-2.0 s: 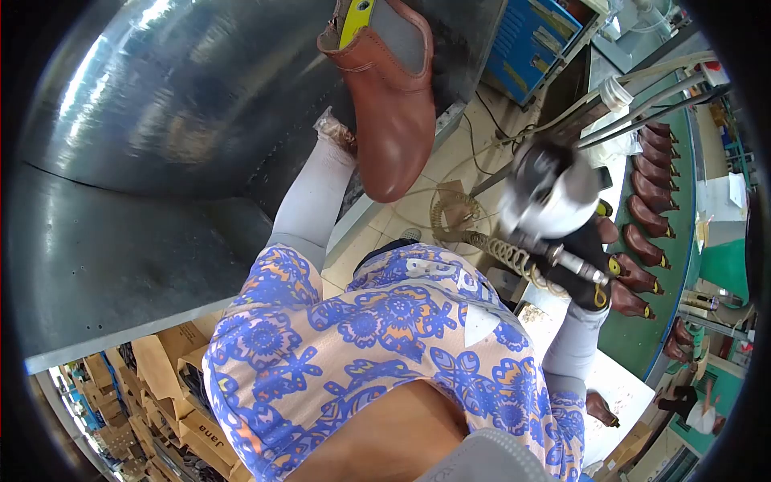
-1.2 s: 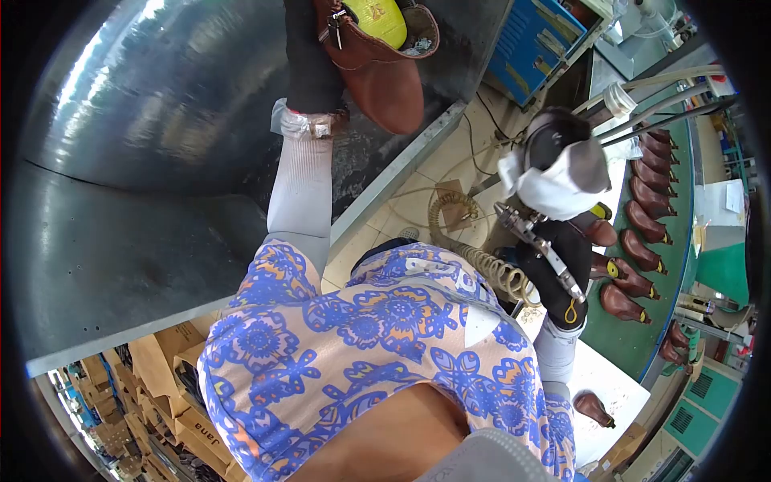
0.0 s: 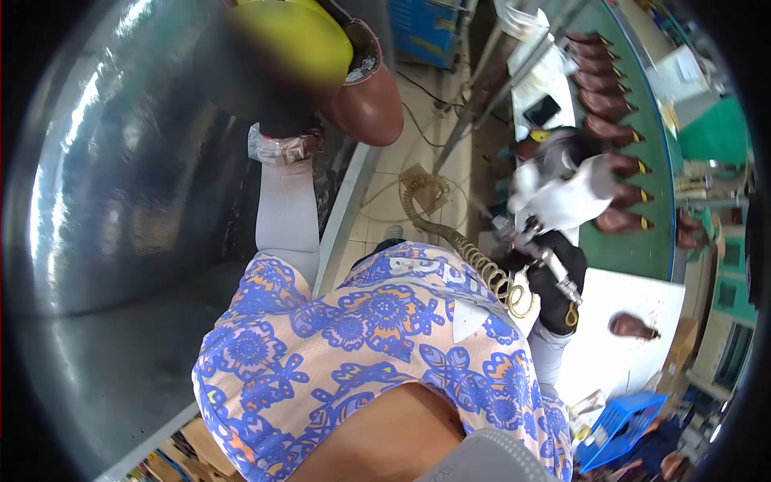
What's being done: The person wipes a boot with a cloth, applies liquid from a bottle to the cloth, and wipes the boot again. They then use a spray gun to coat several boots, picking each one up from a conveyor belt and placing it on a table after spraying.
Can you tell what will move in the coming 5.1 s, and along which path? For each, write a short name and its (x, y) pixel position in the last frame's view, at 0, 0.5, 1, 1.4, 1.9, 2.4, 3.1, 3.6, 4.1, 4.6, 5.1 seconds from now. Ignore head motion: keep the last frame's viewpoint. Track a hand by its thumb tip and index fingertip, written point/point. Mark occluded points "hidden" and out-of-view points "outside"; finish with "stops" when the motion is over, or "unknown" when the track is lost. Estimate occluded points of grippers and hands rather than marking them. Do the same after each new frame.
spray gun with cloth-wrapped cup: (548, 227) (591, 328) (582, 379) (590, 368) (592, 359) (604, 335) (614, 288) (527, 293) (549, 262) (545, 261) (548, 280)
brown leather ankle boot: (343, 78) (555, 201) (648, 272) (683, 282) (656, 334) stops
brown leather ankle boot: (620, 222) (620, 222) (620, 222) (620, 222) (620, 222) (611, 185) (571, 161) (331, 182) (358, 187) (365, 184) (374, 186)
left hand: (249, 55)/(253, 20) (541, 178)/(545, 161) (632, 254)/(616, 262) (659, 260)/(656, 258) (639, 243)/(641, 241) (573, 185)/(589, 176) (544, 162)/(550, 155) (328, 190)/(333, 157) (343, 212)/(330, 182) (352, 212)/(341, 177) (354, 207)/(351, 178)
right hand: (524, 267)/(531, 250) (574, 336)/(560, 323) (575, 375)/(565, 364) (587, 366)/(574, 356) (591, 360)/(577, 348) (596, 336)/(591, 328) (585, 299)/(589, 285) (528, 342)/(521, 319) (541, 306)/(543, 300) (538, 305)/(540, 298) (544, 321)/(550, 312)

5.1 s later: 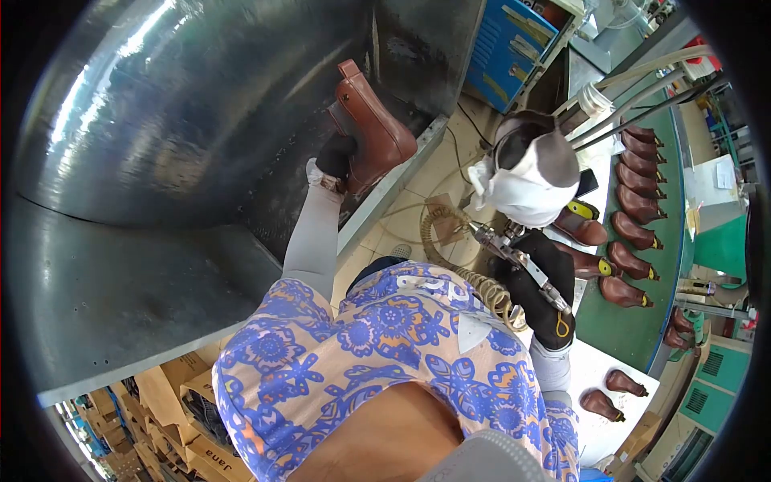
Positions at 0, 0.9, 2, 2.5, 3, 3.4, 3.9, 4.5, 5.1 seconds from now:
spray gun with cloth-wrapped cup: (520, 217) (585, 176) (569, 201) (553, 192) (544, 168) (531, 180) (549, 182) (553, 149) (527, 151)
brown leather ankle boot: (376, 130) (497, 168) (409, 53) (403, 26) (394, 23) (384, 37) (370, 63) (351, 43) (343, 27)
left hand: (350, 136)/(358, 117) (452, 133)/(493, 133) (343, 33)/(367, 14) (352, 18)/(378, 2) (339, 22)/(368, 0) (327, 22)/(366, 1) (324, 18)/outside outside outside
right hand: (509, 271)/(518, 263) (562, 210)/(539, 175) (543, 232)/(529, 216) (534, 222)/(522, 209) (515, 198)/(516, 190) (518, 219)/(516, 204) (541, 217)/(543, 195) (537, 201)/(538, 180) (513, 202)/(517, 177)

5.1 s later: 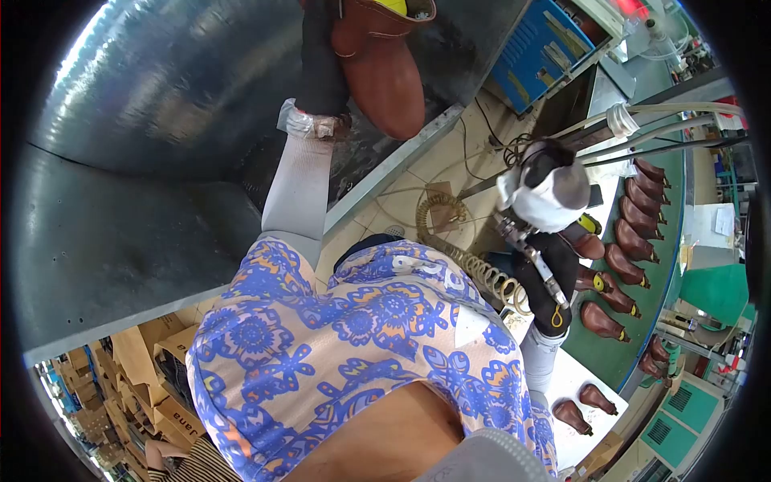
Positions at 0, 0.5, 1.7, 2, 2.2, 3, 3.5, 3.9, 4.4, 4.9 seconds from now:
spray gun with cloth-wrapped cup: (536, 223) (550, 239) (574, 418) (546, 435) (525, 447) (556, 419) (589, 391) (652, 308) (437, 191) (321, 78)
brown leather ankle boot: (381, 66) (422, 52) (631, 291) (568, 328) (559, 369) (595, 408) stops
brown leather ankle boot: (602, 323) (602, 323) (602, 323) (602, 323) (602, 323) (602, 323) (609, 244) (573, 157) (261, 49) (191, 61)
left hand: (305, 4)/outside outside (635, 216)/(646, 253) (585, 303)/(565, 331) (573, 360)/(548, 378) (561, 319)/(549, 321) (616, 251)/(617, 241) (563, 143)/(565, 145) (250, 63)/(273, 43) (194, 78)/(214, 49)
right hand: (514, 268)/(522, 244) (521, 276)/(537, 255) (550, 423)/(555, 405) (539, 433)/(530, 417) (524, 443)/(517, 427) (557, 418)/(545, 405) (588, 389)/(571, 379) (637, 326)/(618, 315) (389, 283)/(401, 265) (259, 199)/(302, 192)

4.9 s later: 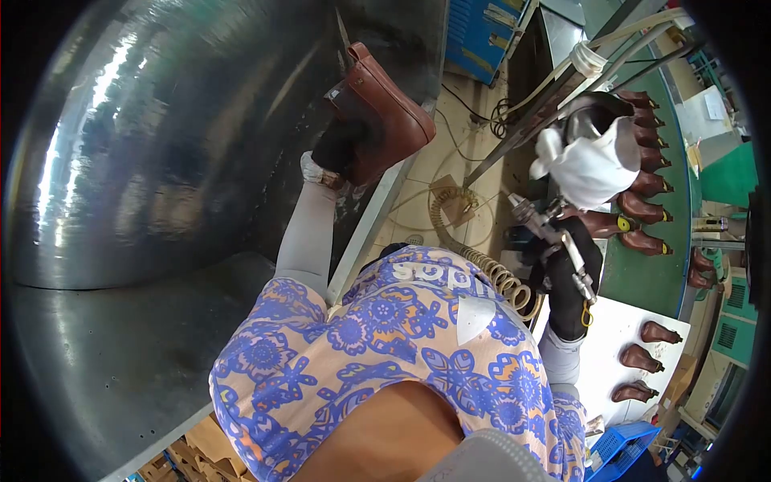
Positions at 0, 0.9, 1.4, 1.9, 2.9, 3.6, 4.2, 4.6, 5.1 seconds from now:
spray gun with cloth-wrapped cup: (566, 199) (551, 226) (567, 146) (533, 133) (535, 197) (554, 188) (548, 169) (548, 165) (520, 178)
brown leather ankle boot: (385, 117) (378, 133) (421, 131) (450, 175) (371, 70) (357, 58) (336, 46) (341, 59) (341, 97)
left hand: (363, 127)/(367, 100) (357, 139)/(365, 114) (392, 109)/(432, 111) (435, 145)/(483, 158) (331, 55)/(360, 29) (313, 56)/(343, 31) (310, 59)/(337, 31) (298, 66)/(333, 39) (316, 63)/(355, 50)
right hand: (550, 246)/(544, 241) (529, 287)/(540, 267) (532, 190)/(529, 166) (507, 177)/(501, 153) (510, 241)/(511, 228) (529, 219)/(522, 215) (516, 202)/(511, 202) (525, 207)/(520, 196) (526, 216)/(522, 192)

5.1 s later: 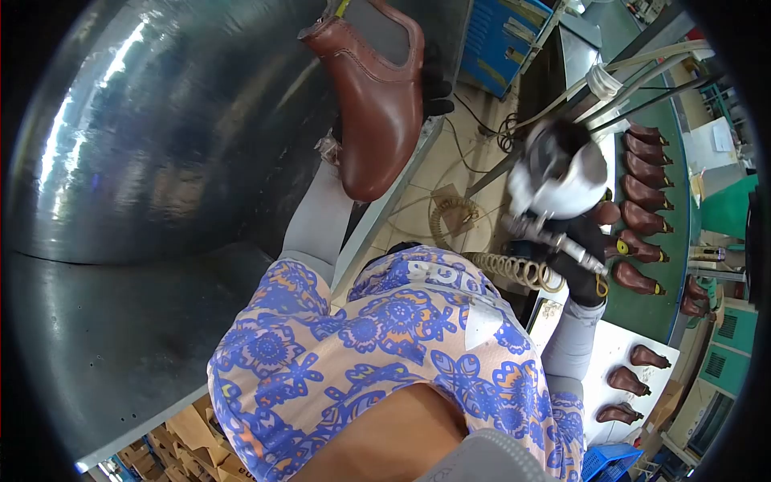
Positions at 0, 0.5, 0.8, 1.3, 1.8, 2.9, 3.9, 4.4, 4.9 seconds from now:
spray gun with cloth-wrapped cup: (548, 211) (529, 241) (550, 214) (528, 224) (563, 215) (629, 351) (533, 414) (558, 397) (569, 375)
brown leather ankle boot: (375, 102) (392, 105) (384, 88) (374, 79) (383, 75) (541, 146) (589, 371) stops
brown leather ankle boot: (635, 280) (635, 280) (635, 280) (635, 280) (635, 280) (635, 280) (635, 280) (635, 280) (622, 201)
left hand: (341, 57)/(384, 47) (347, 53)/(384, 46) (321, 35)/(361, 17) (292, 25)/outside (293, 33)/(328, 1) (509, 88)/(543, 95) (590, 342)/(570, 367) (572, 316)/(545, 350) (535, 191)/(533, 171)
right hand: (549, 250)/(548, 225) (530, 285)/(539, 252) (536, 264)/(541, 250) (523, 266)/(539, 245) (530, 274)/(542, 251) (595, 370)/(600, 354) (531, 405)/(524, 397) (558, 393)/(544, 384) (560, 369)/(552, 365)

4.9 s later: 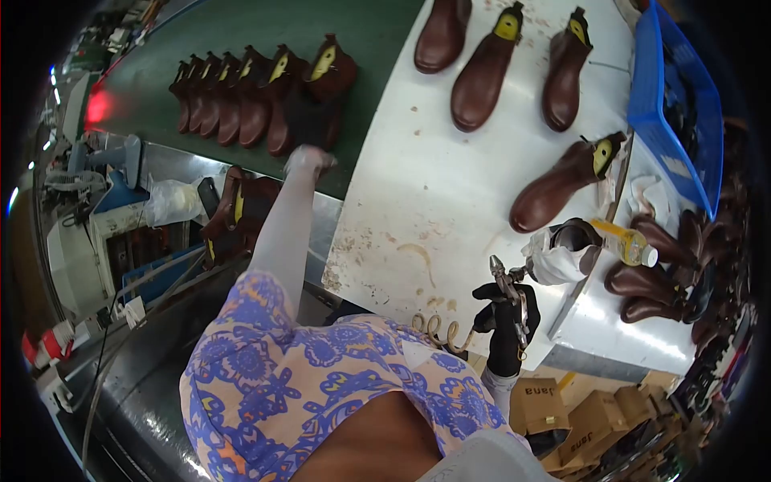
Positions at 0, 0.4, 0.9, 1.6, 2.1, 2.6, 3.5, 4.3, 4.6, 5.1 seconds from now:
spray gun with cloth-wrapped cup: (536, 271) (460, 268) (241, 387) (294, 456) (299, 459) (306, 461) (266, 427) (261, 390) (289, 400) (291, 431)
brown leather ankle boot: (325, 90) (272, 131) (202, 392) outside outside outside outside outside outside outside
left hand: (337, 163)/(321, 153) (304, 110)/(302, 99) (235, 334)/(228, 320) (277, 439)/(262, 431) (288, 432)/(273, 424) (288, 428)/(274, 419) (293, 427)/(287, 417) (298, 442)/(299, 430) (270, 432)/(259, 425) (262, 441)/(250, 433)
right hand: (505, 298)/(502, 291) (437, 314)/(433, 295) (269, 430)/(278, 393) (331, 464)/(326, 457) (330, 473)/(328, 452) (335, 480)/(328, 453) (301, 436)/(295, 423) (300, 398)/(290, 392) (320, 407)/(312, 399) (320, 436)/(318, 430)

